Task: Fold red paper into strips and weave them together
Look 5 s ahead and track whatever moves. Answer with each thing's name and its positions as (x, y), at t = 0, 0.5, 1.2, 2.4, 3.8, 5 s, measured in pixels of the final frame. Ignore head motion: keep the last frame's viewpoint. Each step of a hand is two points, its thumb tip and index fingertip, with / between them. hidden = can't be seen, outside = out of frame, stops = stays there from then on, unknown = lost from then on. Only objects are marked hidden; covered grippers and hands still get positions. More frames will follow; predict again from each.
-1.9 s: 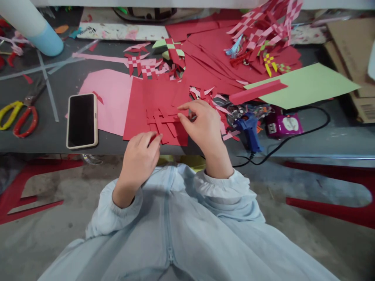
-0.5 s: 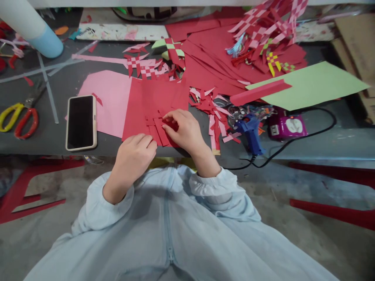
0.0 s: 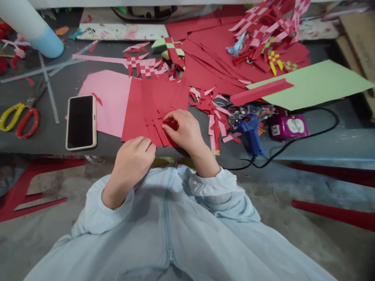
left hand: (151, 150)/(151, 153) (155, 143)/(156, 131) (155, 144)/(156, 130) (154, 144)/(156, 130) (149, 139)/(149, 123) (149, 140)/(154, 127)
right hand: (165, 125)/(164, 123) (166, 124)/(164, 123) (174, 143)/(169, 136) (170, 148)/(165, 139) (172, 131)/(166, 125) (167, 124)/(165, 122)

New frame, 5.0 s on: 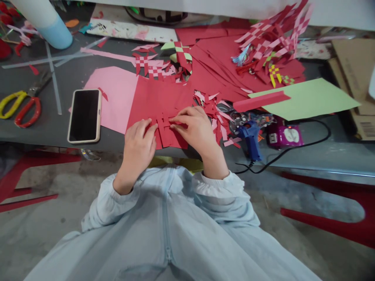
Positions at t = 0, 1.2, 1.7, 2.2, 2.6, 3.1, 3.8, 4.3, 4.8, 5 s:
woven red paper strips: (163, 129) (162, 129) (164, 125) (165, 130) (163, 131) (163, 134) (183, 148) (198, 156) (210, 165) (210, 167)
left hand: (153, 138)/(158, 126) (152, 130)/(152, 118) (153, 128)/(158, 109) (152, 132)/(162, 118) (168, 135)/(165, 126) (175, 136)/(170, 135) (168, 147)/(180, 135) (184, 153)/(196, 140) (188, 154)/(211, 143) (186, 153)/(215, 143)
right hand: (171, 123)/(169, 122) (173, 120)/(171, 119) (172, 124)/(171, 109) (172, 124)/(163, 113) (173, 127)/(171, 129) (173, 129)/(173, 131) (197, 142)/(188, 139) (213, 148)/(200, 144) (227, 159)/(219, 156) (228, 158)/(222, 158)

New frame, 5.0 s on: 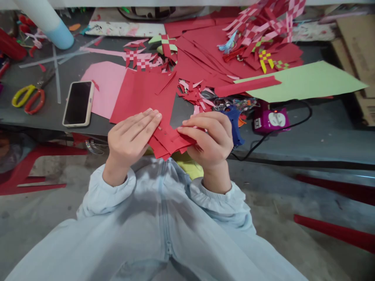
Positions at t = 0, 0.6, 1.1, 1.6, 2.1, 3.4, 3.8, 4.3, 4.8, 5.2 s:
woven red paper strips: (168, 141) (168, 142) (168, 141) (165, 141) (146, 120) (164, 90) (146, 122) (142, 121) (145, 123) (148, 121)
left hand: (149, 130)/(168, 117) (155, 131)/(168, 121) (156, 134)/(171, 120) (157, 132)/(167, 119) (159, 124)/(160, 126) (137, 118)/(139, 111) (108, 114)/(113, 113) (125, 122)/(132, 117) (134, 123)/(139, 117) (142, 124)/(146, 115)
right hand: (184, 134)/(177, 132) (181, 131)/(175, 130) (182, 130)/(175, 127) (177, 128)/(169, 126) (183, 107)/(184, 91) (161, 95)/(160, 97) (151, 124)/(150, 118) (160, 118)/(154, 115) (156, 121)/(156, 115) (153, 118)/(154, 117)

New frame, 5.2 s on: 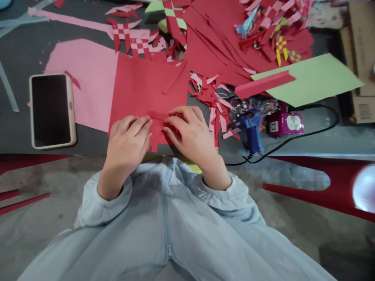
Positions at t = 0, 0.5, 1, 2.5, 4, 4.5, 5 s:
left hand: (151, 135)/(154, 122) (149, 136)/(155, 123) (147, 135)/(156, 124) (149, 137)/(157, 126) (147, 134)/(150, 116) (147, 137)/(151, 125) (146, 146)/(154, 137)
right hand: (165, 128)/(164, 124) (164, 122)/(163, 124) (166, 123)/(160, 122) (164, 126)/(156, 117) (182, 121)/(170, 104) (160, 128)/(150, 121) (157, 119)/(157, 124)

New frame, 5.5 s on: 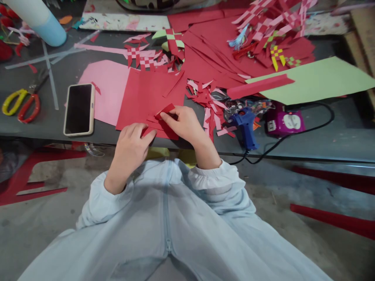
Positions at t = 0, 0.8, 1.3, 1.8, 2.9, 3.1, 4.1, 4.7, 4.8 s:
woven red paper strips: (158, 125) (156, 126) (158, 125) (154, 125) (157, 126) (155, 127) (155, 128) (162, 120) (164, 120)
left hand: (146, 140)/(155, 132) (150, 143)/(159, 133) (149, 142)/(159, 130) (145, 140)/(149, 119) (144, 143)/(155, 138) (146, 144)/(155, 137) (140, 136)/(144, 112) (153, 128)/(155, 103) (157, 126)/(158, 102)
right hand: (160, 114)/(164, 123) (160, 123)/(156, 124) (163, 118)/(162, 121) (160, 124)/(157, 125) (170, 115)/(163, 118) (162, 127)/(158, 126) (153, 141)/(156, 125) (160, 128)/(158, 122) (166, 124)/(159, 121)

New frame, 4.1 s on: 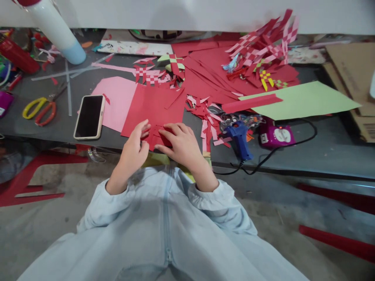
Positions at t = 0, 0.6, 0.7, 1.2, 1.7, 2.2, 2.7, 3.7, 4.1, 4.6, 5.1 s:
woven red paper strips: (157, 135) (164, 128) (166, 128) (164, 129) (160, 135) (161, 133) (159, 134) (160, 142) (161, 141) (160, 142) (160, 137)
left hand: (144, 141)/(148, 121) (156, 135)/(158, 113) (160, 133)/(161, 112) (151, 130)/(147, 116) (161, 135)/(157, 134) (167, 137)/(164, 138) (169, 138)/(167, 138) (167, 141)/(171, 142) (167, 144)/(170, 144) (168, 147)/(168, 144) (166, 141)/(163, 138)
right hand: (155, 147)/(159, 133) (162, 136)/(160, 130) (167, 132)/(162, 130) (171, 128)/(170, 131) (170, 131)/(171, 137) (172, 129)/(172, 133) (168, 132)/(168, 132) (171, 127)/(176, 133) (176, 126)/(179, 130) (166, 136)/(167, 139) (166, 131)/(171, 134)

